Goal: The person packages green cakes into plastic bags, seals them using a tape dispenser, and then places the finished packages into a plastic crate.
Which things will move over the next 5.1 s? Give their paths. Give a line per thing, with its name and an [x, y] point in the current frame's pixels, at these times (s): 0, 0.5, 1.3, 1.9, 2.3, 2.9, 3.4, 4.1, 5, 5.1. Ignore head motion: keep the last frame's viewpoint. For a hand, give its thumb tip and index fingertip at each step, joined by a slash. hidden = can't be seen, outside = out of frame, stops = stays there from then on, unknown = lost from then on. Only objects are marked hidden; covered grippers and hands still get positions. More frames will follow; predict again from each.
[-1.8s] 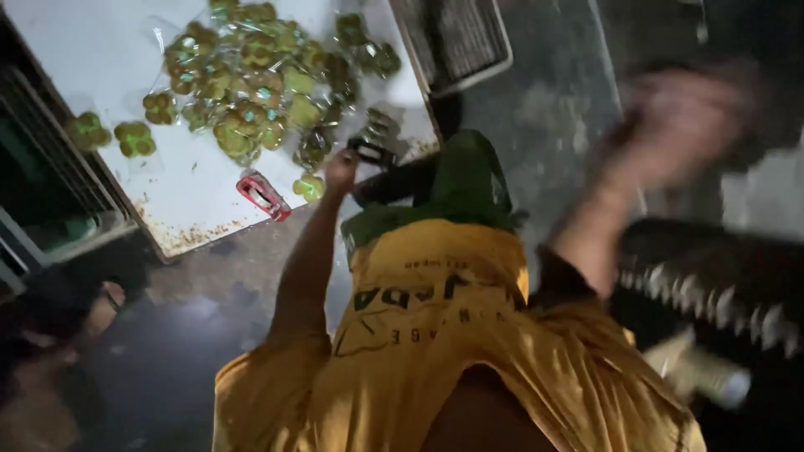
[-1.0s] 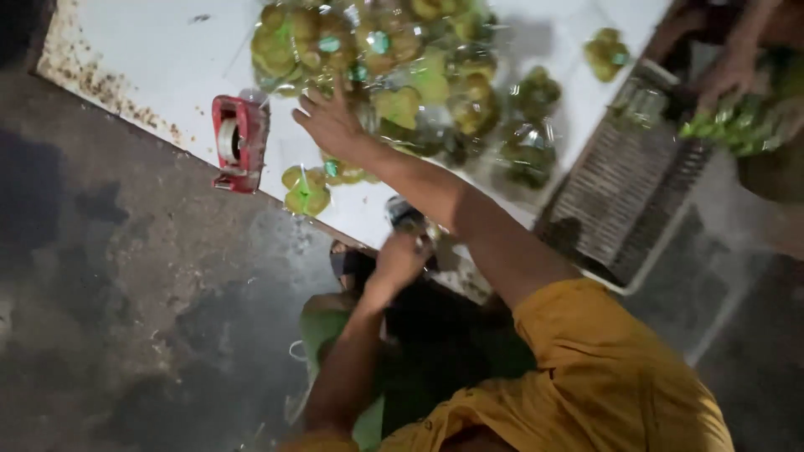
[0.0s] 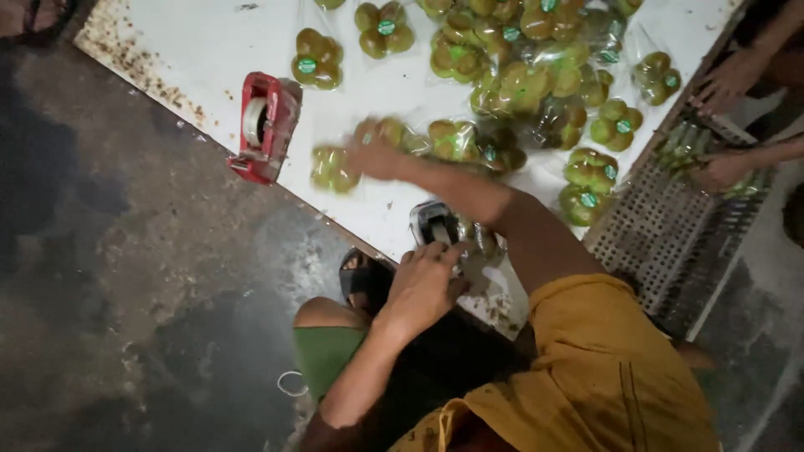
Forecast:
black tape dispenser: [436, 229] [439, 269] stops
bagged green cake: [583, 203] [583, 203] [535, 191] [537, 283] [554, 357] [554, 413] [480, 403] [495, 392] [493, 386] [484, 387]
sealed green cake packet: [509, 234] [518, 240] [496, 250] stops
left hand: [459, 285]/[459, 244] [439, 216]/[422, 205] [479, 228]/[480, 214] [535, 296]/[534, 252] [550, 365]/[547, 318] [497, 413]/[517, 379] [470, 373]/[490, 366] [495, 343]/[495, 338] [482, 370]/[477, 354] [472, 367]/[466, 352]
right hand: [360, 169]/[348, 152] [517, 197]/[522, 187] [547, 206]/[547, 192] [546, 278]/[560, 257] [595, 308]/[578, 313] [547, 347]/[541, 350] [497, 348]/[486, 344] [511, 345]/[514, 334] [494, 358]/[494, 352] [487, 365]/[489, 357]

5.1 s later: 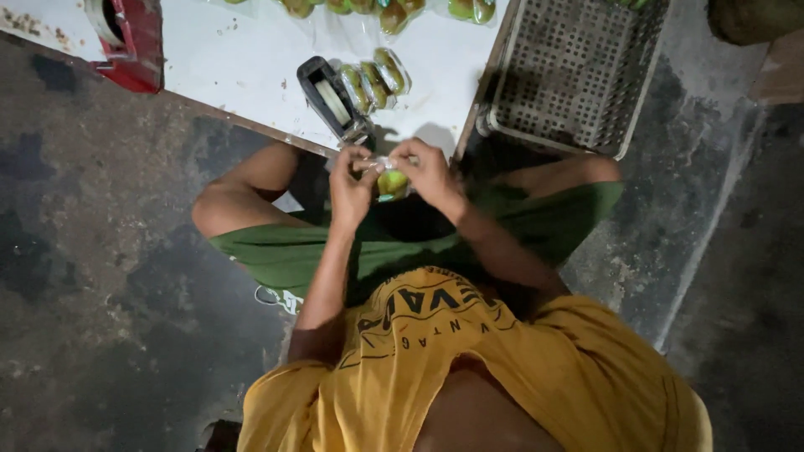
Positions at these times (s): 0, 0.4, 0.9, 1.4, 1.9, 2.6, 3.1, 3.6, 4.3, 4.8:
bagged green cake: [391, 181] [376, 180] [330, 171] [353, 164] [405, 74] [404, 68] stops
bagged green cake: [350, 4] [350, 4] [350, 4] [350, 4] [350, 4] [379, 78] [392, 175] [382, 175] [388, 182] [390, 161]
bagged green cake: outside outside outside outside outside outside [207, 72] stops
left hand: [377, 168]/[366, 155] [359, 166]/[359, 169] [303, 169]/[296, 163] [329, 156]/[322, 148] [371, 56]/[354, 48] [343, 36]/[348, 22] [373, 133]/[384, 144] [354, 128]/[367, 129] [385, 137]/[385, 131] [374, 140]/[362, 129]
right hand: [392, 164]/[392, 157] [374, 163]/[381, 162] [355, 144]/[361, 148] [358, 162]/[356, 146] [406, 78]/[419, 50] [389, 85]/[391, 51] [406, 117]/[407, 125] [397, 153]/[396, 139] [398, 139]/[404, 130] [390, 135]/[390, 129]

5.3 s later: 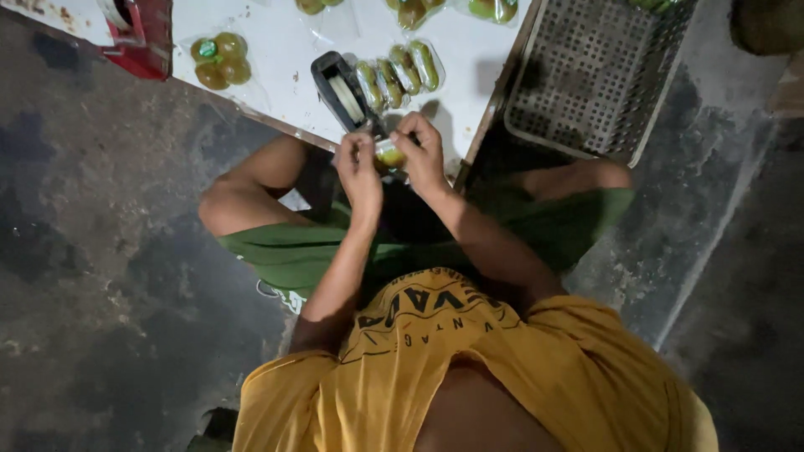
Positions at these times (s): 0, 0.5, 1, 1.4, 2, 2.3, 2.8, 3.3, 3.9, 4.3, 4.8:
bagged green cake: [388, 156] [324, 162] [350, 170] [347, 139] [443, 56] stops
bagged green cake: [221, 60] [221, 60] [221, 60] [221, 60] [238, 70] [361, 104] [394, 160] [395, 183] [402, 178] [406, 168] [393, 154]
left hand: [364, 142]/[364, 146] [295, 161]/[279, 155] [328, 164]/[315, 151] [335, 147]/[320, 136] [223, 65]/[226, 71] [314, 84]/[304, 61] [383, 145]/[380, 123] [361, 145]/[383, 137] [384, 132]/[390, 129] [397, 145]/[389, 130] [381, 139]/[374, 135]
right hand: [394, 132]/[402, 132] [367, 143]/[374, 147] [359, 168]/[358, 154] [369, 153]/[377, 119] [445, 44]/[453, 41] [395, 89]/[394, 61] [414, 125]/[415, 121] [409, 144]/[400, 143] [409, 142]/[407, 139] [411, 138]/[410, 127] [395, 143]/[397, 139]

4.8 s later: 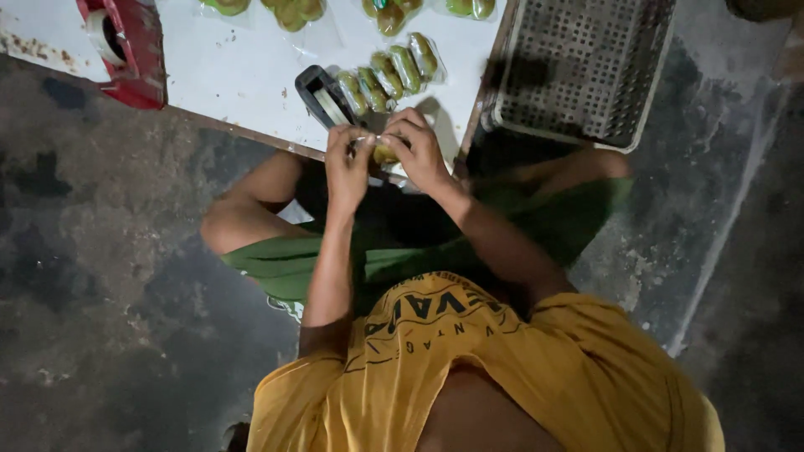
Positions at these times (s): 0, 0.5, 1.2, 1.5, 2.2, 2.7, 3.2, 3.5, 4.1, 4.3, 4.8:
bagged green cake: [406, 69] [406, 69] [406, 69] [442, 72] [519, 77] [569, 81] [530, 88] [540, 108] stops
bagged green cake: [425, 56] [425, 56] [425, 56] [425, 56] [520, 75] [579, 87] [540, 92] [552, 112] stops
bagged green cake: [383, 152] [312, 155] [373, 159] [424, 83] hidden hidden hidden hidden hidden hidden hidden
bagged green cake: [471, 6] [471, 6] [471, 6] [471, 6] [471, 6] [471, 6] outside outside [445, 146] [414, 177] [407, 182]
sealed green cake packet: [372, 88] [372, 88] [372, 88] [372, 88] [406, 50] [552, 71] [509, 81] [514, 102] stops
sealed green cake packet: [388, 75] [388, 75] [388, 75] [388, 75] [421, 48] [561, 76] [519, 84] [528, 105] stops
left hand: [370, 138]/[363, 135] [296, 159]/[284, 152] [348, 150]/[333, 135] [408, 122]/[390, 100] [408, 85]/[384, 27] [531, 97]/[545, 48] outside [507, 4]/outside [445, 131]/[443, 108] [417, 160]/[418, 148] [366, 138]/[399, 153]
right hand: [385, 140]/[387, 136] [352, 130]/[359, 131] [379, 159]/[376, 139] [420, 103]/[437, 74] [433, 83]/[410, 20] [554, 98]/[571, 56] [526, 95]/[535, 72] [559, 32]/[570, 7] [489, 89]/[488, 84] [459, 104]/[452, 101] [435, 125]/[431, 137]

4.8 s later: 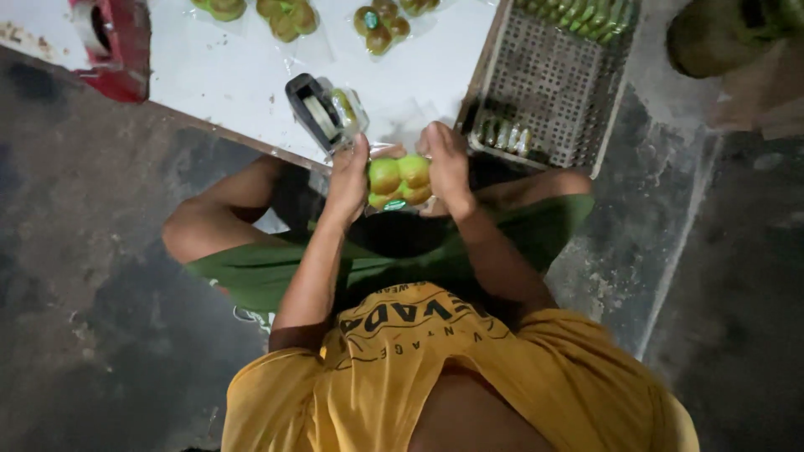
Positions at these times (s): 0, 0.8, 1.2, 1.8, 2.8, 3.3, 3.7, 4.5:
bagged green cake: [398, 182] [390, 175] [396, 183] [369, 167] [323, 174] [344, 137] [366, 93] [365, 96]
bagged green cake: [288, 16] [288, 16] [288, 16] [288, 16] [288, 16] [288, 16] [288, 16] [357, 145]
left hand: [362, 137]/[391, 155] [381, 136]/[382, 130] [388, 151]/[387, 135] [365, 160]/[354, 148] [300, 170]/[293, 163] [335, 139]/[324, 131] [288, 48]/[279, 62] [340, 119]/[340, 112]
right hand: [426, 133]/[420, 145] [405, 157]/[401, 156] [398, 151]/[405, 142] [377, 160]/[378, 151] [350, 172]/[350, 172] [355, 142]/[368, 111] [359, 98]/[371, 74] [373, 101]/[372, 102]

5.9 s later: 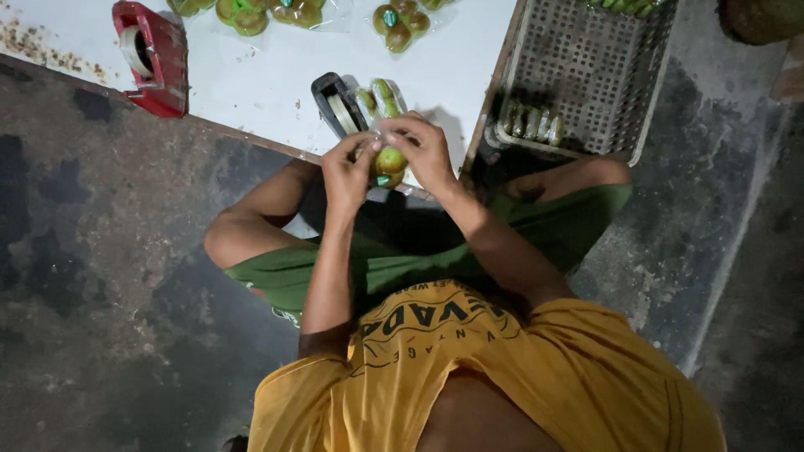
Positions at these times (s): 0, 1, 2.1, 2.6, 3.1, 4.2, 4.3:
bagged green cake: [387, 164] [362, 144] [356, 150] [398, 91] [405, 99] stops
bagged green cake: [401, 23] [401, 23] [401, 23] [401, 23] [368, 29] [313, 211] [298, 217]
left hand: [378, 146]/[374, 135] [336, 134]/[335, 126] [337, 140]/[332, 132] [315, 118]/[304, 107] [292, 103]/[280, 96] [266, 191]/[267, 182] [247, 203]/[250, 192]
right hand: [389, 137]/[386, 129] [383, 126]/[384, 132] [366, 152]/[365, 133] [394, 76]/[410, 52] [398, 50]/[406, 41] [303, 189]/[299, 190] [279, 196]/[277, 199]

